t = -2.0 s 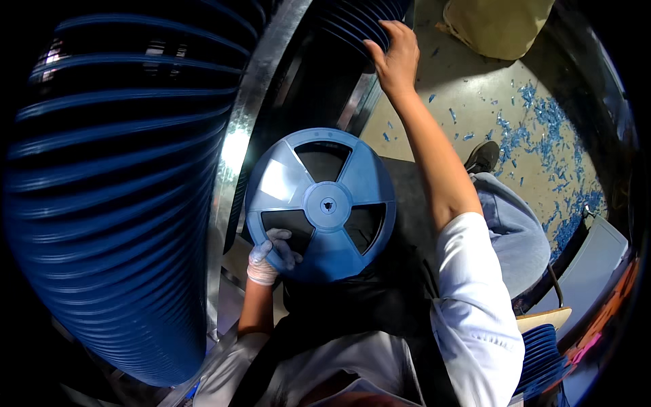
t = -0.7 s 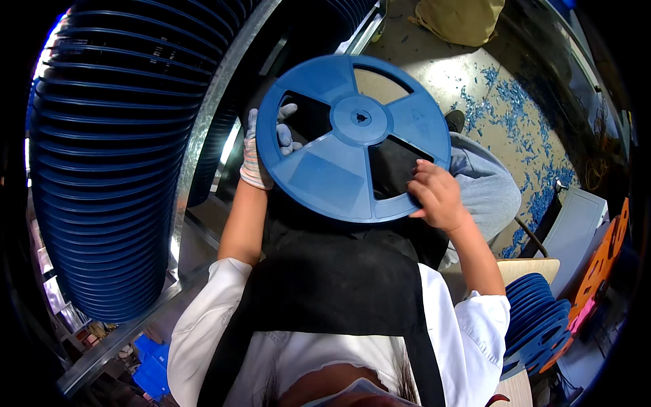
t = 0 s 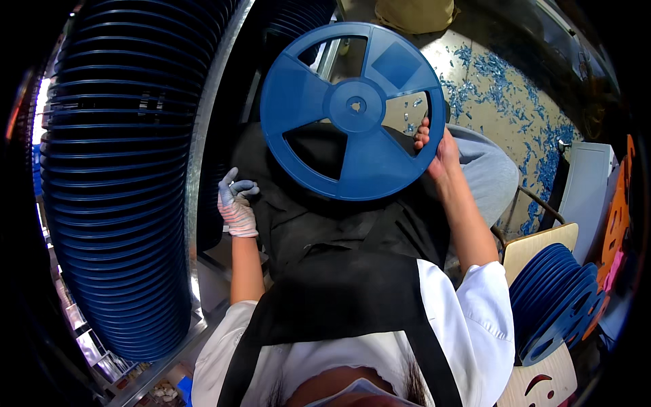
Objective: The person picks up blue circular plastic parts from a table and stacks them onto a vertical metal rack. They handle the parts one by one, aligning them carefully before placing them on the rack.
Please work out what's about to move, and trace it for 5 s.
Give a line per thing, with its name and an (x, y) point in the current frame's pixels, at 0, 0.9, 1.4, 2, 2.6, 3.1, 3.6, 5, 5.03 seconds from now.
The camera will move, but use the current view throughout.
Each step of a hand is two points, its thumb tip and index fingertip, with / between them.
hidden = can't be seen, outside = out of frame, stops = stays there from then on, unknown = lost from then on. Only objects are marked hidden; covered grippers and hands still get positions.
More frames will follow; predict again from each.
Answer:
blue plastic reel disc: (355, 106) (322, 92) (284, 47) (281, 45) hidden hidden hidden hidden hidden
left hand: (220, 180)/(235, 169) (251, 185)/(251, 176) (256, 189)/(251, 181) (255, 195)/(251, 184) (324, 142)/(331, 131) (508, 171)/(519, 162) (514, 217)/(523, 212) (489, 205)/(496, 203) (488, 204)/(495, 202)
right hand: (440, 115)/(424, 121) (403, 74)/(384, 88) (313, 41)/(312, 47) (293, 44)/(302, 29) (429, 133)/(438, 121) (530, 332)/(542, 351) (509, 345)/(527, 343) (551, 297)/(563, 300) (550, 296)/(563, 301)

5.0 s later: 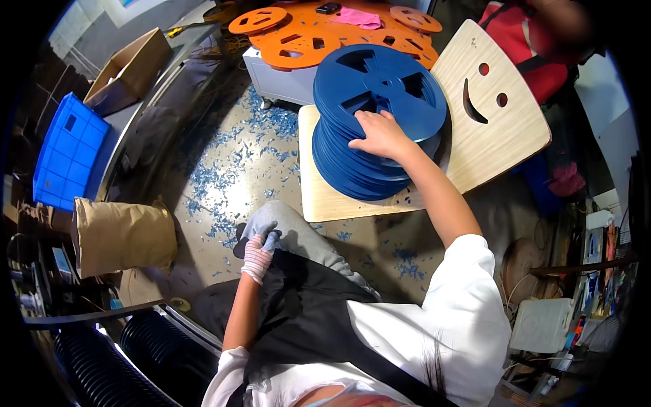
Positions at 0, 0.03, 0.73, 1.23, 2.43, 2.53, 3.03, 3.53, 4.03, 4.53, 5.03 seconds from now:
stack of blue plastic reel discs: (378, 104) (378, 104) (394, 107) (396, 112) (375, 131) (322, 149) (210, 320) (193, 331) (201, 349) (212, 366) (213, 362)
blue plastic reel disc: hidden hidden hidden hidden hidden hidden hidden hidden (200, 339) (185, 272) (193, 244)
left hand: (274, 233)/(275, 223) (274, 234)/(275, 224) (270, 242)/(271, 232) (262, 246)/(264, 237) (240, 273)/(238, 246) (235, 307)/(227, 265) (218, 345)/(216, 335) (207, 379)/(212, 355) (214, 385)/(212, 370) (217, 406)/(213, 387) (214, 403)/(212, 387)
right hand: (354, 143)/(361, 118) (353, 144)/(361, 118) (381, 167)/(390, 139) (380, 179)/(391, 158) (418, 172)/(394, 137) (336, 206)/(316, 177) (187, 334)/(199, 334) (213, 383)/(217, 352) (219, 388)/(220, 364) (203, 223)/(198, 234) (239, 212)/(228, 213)

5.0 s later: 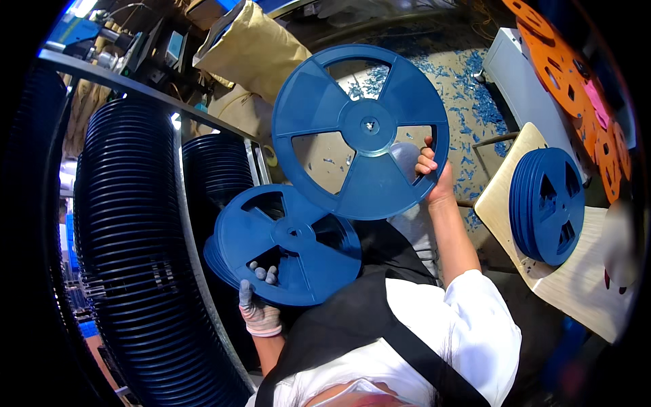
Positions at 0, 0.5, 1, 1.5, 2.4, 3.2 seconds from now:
stack of blue plastic reel discs: (285, 244) (279, 247) (278, 246) (281, 248) (275, 252) (273, 252)
blue plastic reel disc: (367, 127) (353, 117) (335, 99) (311, 111) (225, 185) (228, 179)
left hand: (244, 283)/(253, 263) (246, 283)/(255, 264) (249, 281)/(257, 264) (253, 286)/(257, 272) (260, 298)/(264, 285) (265, 301)/(268, 288)
right hand: (435, 145)/(427, 137) (451, 126)/(426, 126) (344, 192)/(337, 173) (337, 191)/(328, 178) (241, 169)/(247, 174) (233, 180)/(223, 165)

